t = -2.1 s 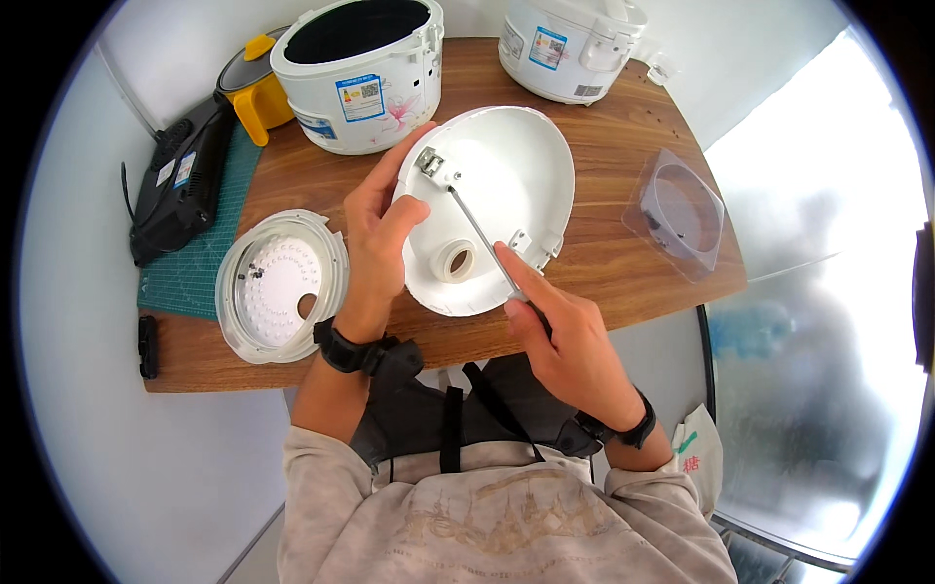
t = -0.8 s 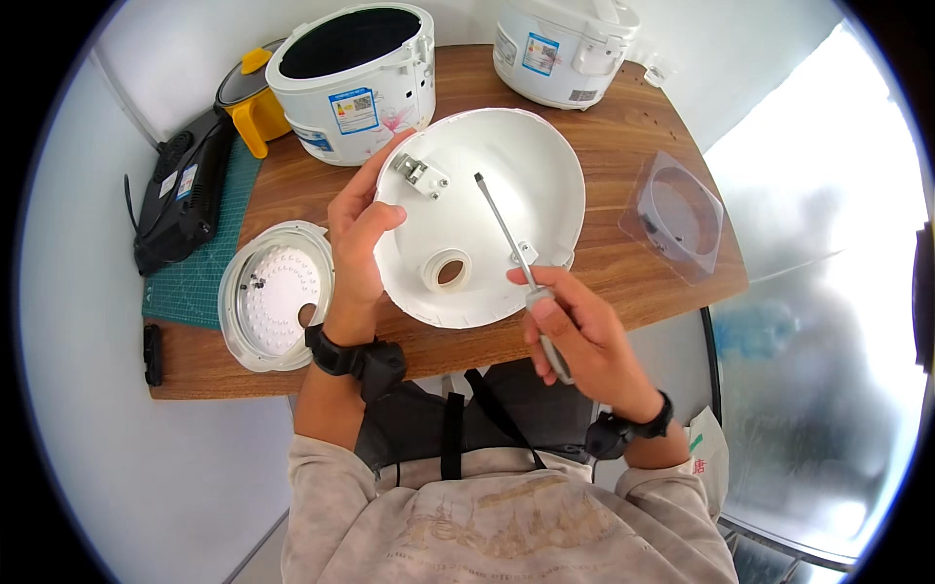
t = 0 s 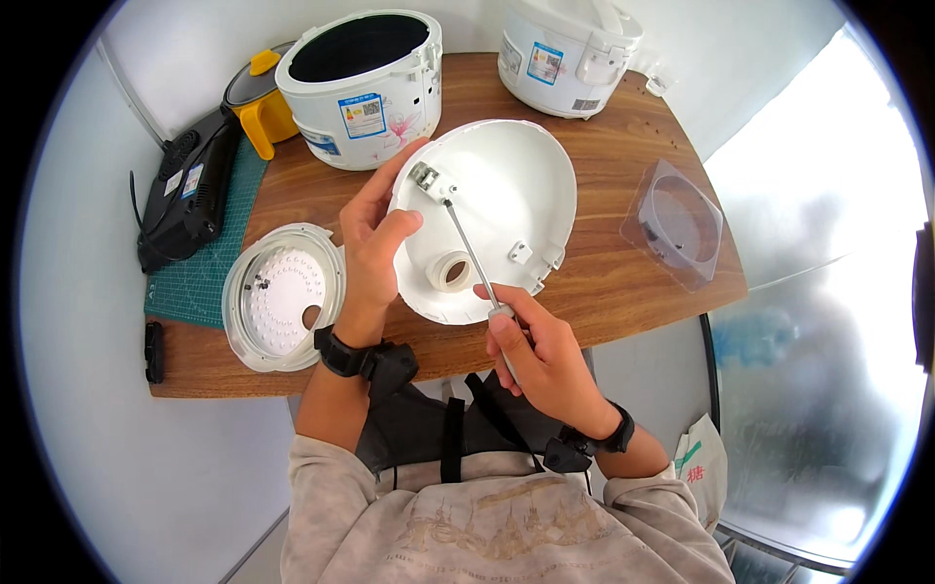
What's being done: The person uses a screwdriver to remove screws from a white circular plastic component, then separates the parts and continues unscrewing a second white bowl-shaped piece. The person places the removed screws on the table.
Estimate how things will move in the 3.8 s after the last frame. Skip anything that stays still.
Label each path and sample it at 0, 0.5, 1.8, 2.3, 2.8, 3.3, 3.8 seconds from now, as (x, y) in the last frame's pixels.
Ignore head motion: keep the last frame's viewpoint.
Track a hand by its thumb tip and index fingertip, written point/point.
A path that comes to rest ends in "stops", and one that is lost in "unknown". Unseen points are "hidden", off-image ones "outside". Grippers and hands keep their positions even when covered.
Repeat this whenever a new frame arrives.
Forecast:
white bowl-shaped plastic cooker lid: (485, 222) (483, 224) (487, 228) (487, 229) (499, 275) (501, 278) (509, 288)
gray-handled screwdriver: (491, 295) (513, 264) (506, 298) (519, 283) (575, 247) (566, 252) (575, 269)
left hand: (413, 217)/(423, 144) (414, 222)/(430, 149) (420, 215)/(431, 150) (420, 215)/(435, 149) (446, 225)/(479, 181) (457, 220)/(486, 189) (467, 221)/(494, 211)
right hand: (493, 321)/(477, 295) (530, 300)/(521, 262) (515, 313)/(488, 298) (523, 308)/(515, 270) (610, 268)/(580, 236) (579, 286)/(570, 256) (598, 304)/(609, 268)

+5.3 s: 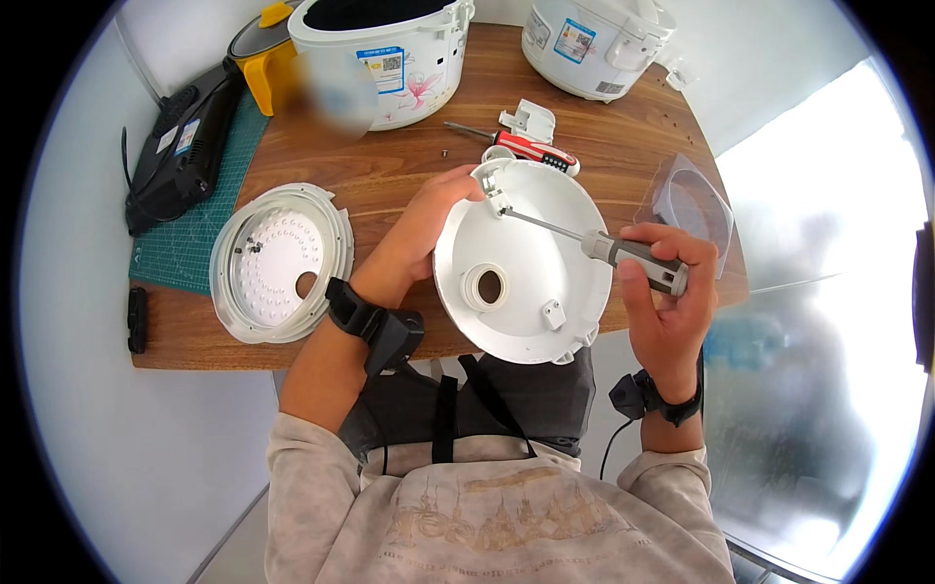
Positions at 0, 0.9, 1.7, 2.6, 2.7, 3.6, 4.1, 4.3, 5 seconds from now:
gray-handled screwdriver: (593, 242) (591, 209) (577, 177) (565, 200) (570, 204) (617, 227) (606, 238) (604, 238) (601, 216)
left hand: (485, 192)/(510, 176) (487, 195)/(514, 181) (494, 203)/(524, 190) (488, 200)/(515, 175) (489, 199)/(515, 176) (484, 189)/(513, 167) stops
right hand: (618, 264)/(655, 249) (606, 198)/(657, 178) (603, 171)/(612, 114) (582, 223)/(579, 151) (584, 227)/(581, 160) (643, 249)/(680, 226) (635, 254)/(670, 240) (632, 254)/(666, 240) (632, 224)/(665, 211)

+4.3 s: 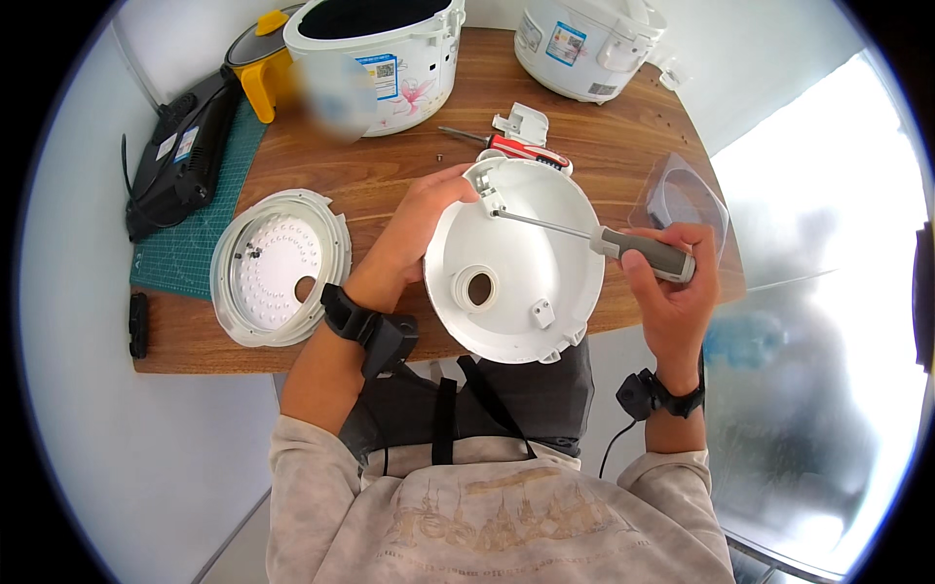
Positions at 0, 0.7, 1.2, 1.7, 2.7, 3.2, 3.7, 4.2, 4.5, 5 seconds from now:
gray-handled screwdriver: (598, 238) (594, 216) (594, 241) (640, 225) (493, 197) (567, 202) (580, 216) (591, 231) stops
left hand: (475, 192)/(503, 173) (472, 191)/(503, 172) (470, 191)/(500, 171) (474, 190)/(501, 171) (479, 189)/(500, 172) (474, 190)/(501, 172) (471, 190)/(494, 170) stops
right hand: (626, 254)/(660, 239) (625, 224)/(657, 211) (630, 266)/(635, 231) (606, 255)/(603, 235) (507, 220)/(505, 208) (559, 228)/(561, 218) (580, 243)/(589, 223) (613, 261)/(617, 232) stops

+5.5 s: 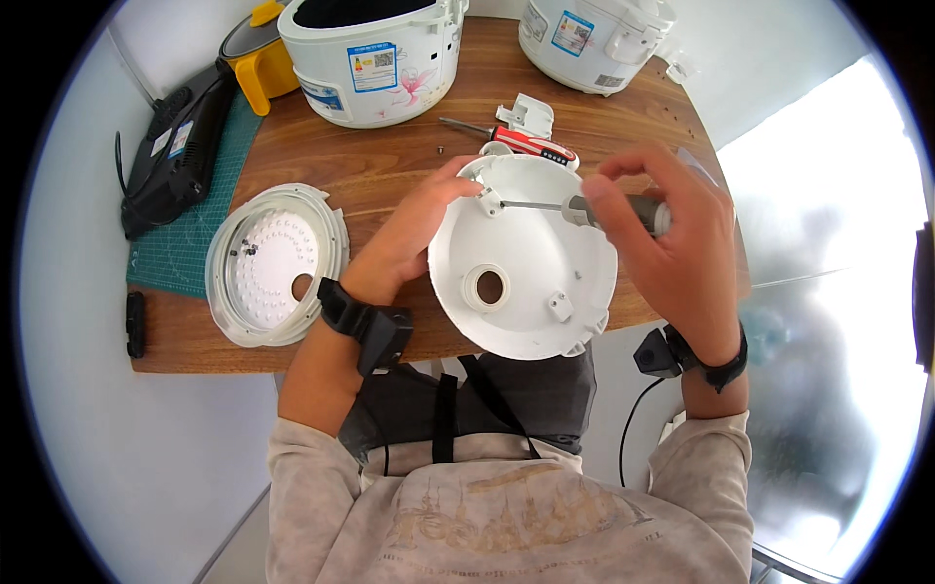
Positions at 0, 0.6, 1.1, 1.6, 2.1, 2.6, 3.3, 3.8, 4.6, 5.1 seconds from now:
white bowl-shaped plastic cooker lid: (522, 257) (533, 266) (531, 269) (531, 271) (532, 275) (530, 275) (512, 250) stops
gray-handled screwdriver: (579, 209) (577, 181) (590, 162) (579, 149) (577, 146) (555, 148) (657, 291) (646, 315) (642, 315) (637, 288)
left hand: (479, 185)/(496, 164) (487, 205)/(495, 181) (487, 206)/(497, 180) (489, 208)/(498, 182) (492, 210)/(501, 183) (490, 209)/(500, 184) (467, 182)/(476, 158) stops
right hand: (589, 195)/(611, 180) (588, 156)/(613, 154) (604, 149)/(611, 136) (566, 117)/(608, 110) (572, 120)/(602, 98) (563, 126)/(569, 93) (680, 318)/(704, 295) (666, 339)/(689, 322) (665, 342)/(685, 326) (654, 301)/(687, 276)

